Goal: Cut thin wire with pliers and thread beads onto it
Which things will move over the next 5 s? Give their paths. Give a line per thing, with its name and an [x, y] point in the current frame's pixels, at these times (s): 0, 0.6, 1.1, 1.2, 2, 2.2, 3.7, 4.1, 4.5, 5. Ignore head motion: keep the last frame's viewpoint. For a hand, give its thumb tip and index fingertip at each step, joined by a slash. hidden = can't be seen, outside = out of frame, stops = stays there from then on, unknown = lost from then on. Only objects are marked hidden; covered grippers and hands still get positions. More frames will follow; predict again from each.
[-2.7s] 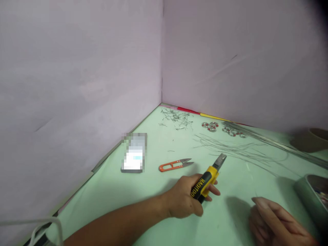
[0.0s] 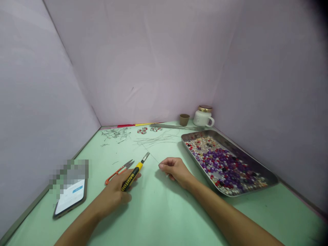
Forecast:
yellow and black pliers: [135, 172] [137, 173] [137, 174] [136, 173] [136, 171] [136, 171] [123, 168] [123, 168] stops
thin wire strand: [160, 164] [161, 165] [161, 163] [161, 162] [164, 159] [165, 159] [160, 171] [160, 172] [160, 172] [158, 169]
left hand: [131, 196]/[142, 175] [130, 197]/[144, 177] [128, 196]/[139, 185] [129, 195]/[139, 184] [138, 195]/[140, 187] [137, 193]/[140, 186] [117, 192]/[124, 183] [117, 193]/[125, 183] [117, 194]/[125, 184] [121, 194]/[128, 185]
right hand: [159, 166]/[161, 168] [159, 166]/[161, 168] [162, 159]/[161, 165] [165, 154]/[162, 163] [166, 153]/[163, 160] [168, 151]/[164, 160] [177, 199]/[155, 156] [177, 200]/[153, 161] [178, 199]/[154, 161] [177, 168]/[164, 148]

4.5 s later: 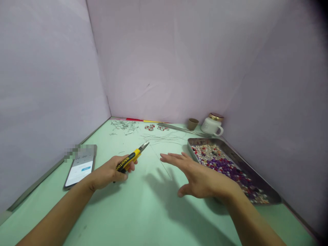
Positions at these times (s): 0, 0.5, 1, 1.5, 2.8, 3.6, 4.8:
yellow and black pliers: [132, 157] [134, 158] [144, 165] [152, 174] [152, 173] [153, 174] hidden
thin wire strand: [166, 167] [164, 165] [165, 161] [174, 159] [174, 161] [174, 161] hidden
left hand: [124, 179]/[131, 172] [128, 180]/[134, 173] [143, 186]/[149, 177] [147, 197]/[155, 187] [149, 196]/[157, 178] [151, 192]/[157, 178] unknown
right hand: [180, 195]/[162, 156] [183, 166]/[174, 146] [162, 158]/[160, 162] [169, 155]/[167, 158] stops

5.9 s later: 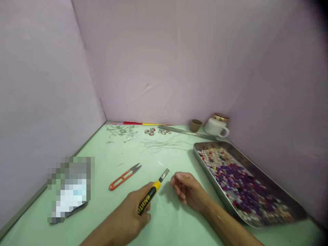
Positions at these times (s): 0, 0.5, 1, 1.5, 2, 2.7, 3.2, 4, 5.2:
yellow and black pliers: [153, 191] [156, 197] [157, 196] [155, 207] [154, 194] [155, 195] [155, 206] [153, 195] [155, 196]
thin wire strand: [179, 182] [178, 185] [174, 180] [174, 185] [171, 179] [174, 181] [173, 181] [169, 179] [169, 178]
left hand: [146, 217]/[156, 207] [150, 224]/[162, 207] [147, 221]/[161, 192] [153, 242]/[159, 226] [139, 221]/[154, 186] [148, 228]/[159, 206] [155, 238]/[161, 214] [150, 227]/[157, 208] [145, 230]/[154, 215]
right hand: [175, 173]/[171, 184] [174, 179]/[171, 183] [175, 182]/[173, 186] [177, 184]/[173, 189] [172, 180]/[171, 184] [174, 179]/[173, 184] [175, 179]/[173, 183] [172, 179]/[169, 182] [171, 179]/[168, 181]

